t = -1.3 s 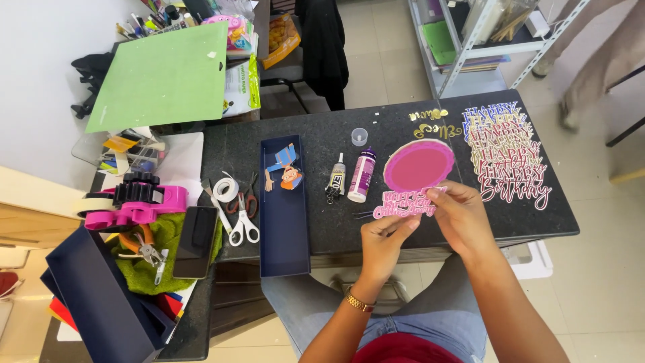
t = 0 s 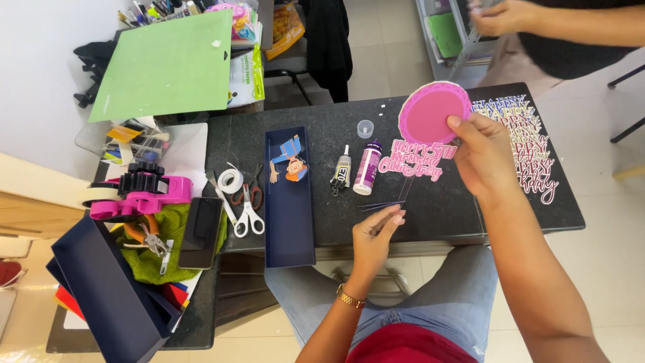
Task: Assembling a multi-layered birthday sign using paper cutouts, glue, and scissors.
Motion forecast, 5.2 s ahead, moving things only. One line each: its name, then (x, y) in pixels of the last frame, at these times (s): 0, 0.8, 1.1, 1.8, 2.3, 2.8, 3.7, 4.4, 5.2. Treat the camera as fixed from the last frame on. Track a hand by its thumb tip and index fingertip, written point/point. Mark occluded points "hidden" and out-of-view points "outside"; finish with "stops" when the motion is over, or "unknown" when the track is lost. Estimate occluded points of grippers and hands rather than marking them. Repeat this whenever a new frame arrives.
pink oval birthday cake topper: (428, 129) (429, 86) (478, 73) outside outside (602, 71) (424, 177) (418, 190) (429, 166)
left hand: (400, 217)/(400, 204) (415, 175)/(420, 169) (449, 179)/(451, 171) (424, 216)/(427, 199) (424, 218)/(430, 205) (422, 219)/(431, 209) (409, 167)/(409, 160) (419, 175)/(405, 184) (432, 188)/(427, 169)
right hand: (451, 118)/(450, 113) (422, 163)/(412, 154) (464, 156)/(455, 146) (575, 147)/(573, 130) (564, 168)/(565, 152) (514, 161)/(506, 151) (423, 258)/(411, 252) (421, 265)/(409, 260) (474, 235)/(462, 214)

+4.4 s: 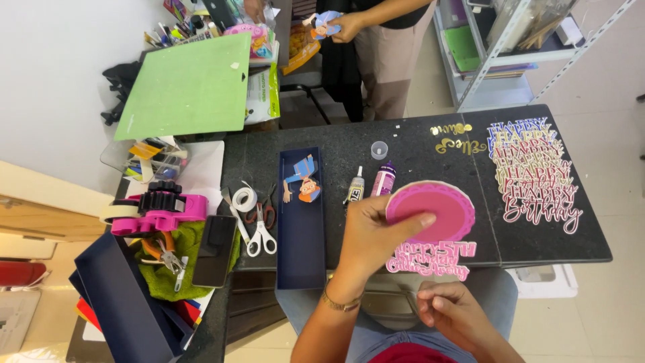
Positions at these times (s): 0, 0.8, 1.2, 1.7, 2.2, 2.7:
pink oval birthday cake topper: (431, 228) (443, 204) (451, 206) (431, 213) (424, 227) (472, 167)
left hand: (432, 219)/(418, 227) (447, 230)/(441, 209) (454, 234)/(447, 206) (424, 240)/(427, 199) (421, 251)/(440, 192) (459, 229)/(449, 174)
right hand: (433, 302)/(421, 295) (490, 278)/(478, 255) (476, 253)/(473, 254) (441, 297)/(445, 300) (432, 306)/(420, 293) (447, 260)/(439, 248)

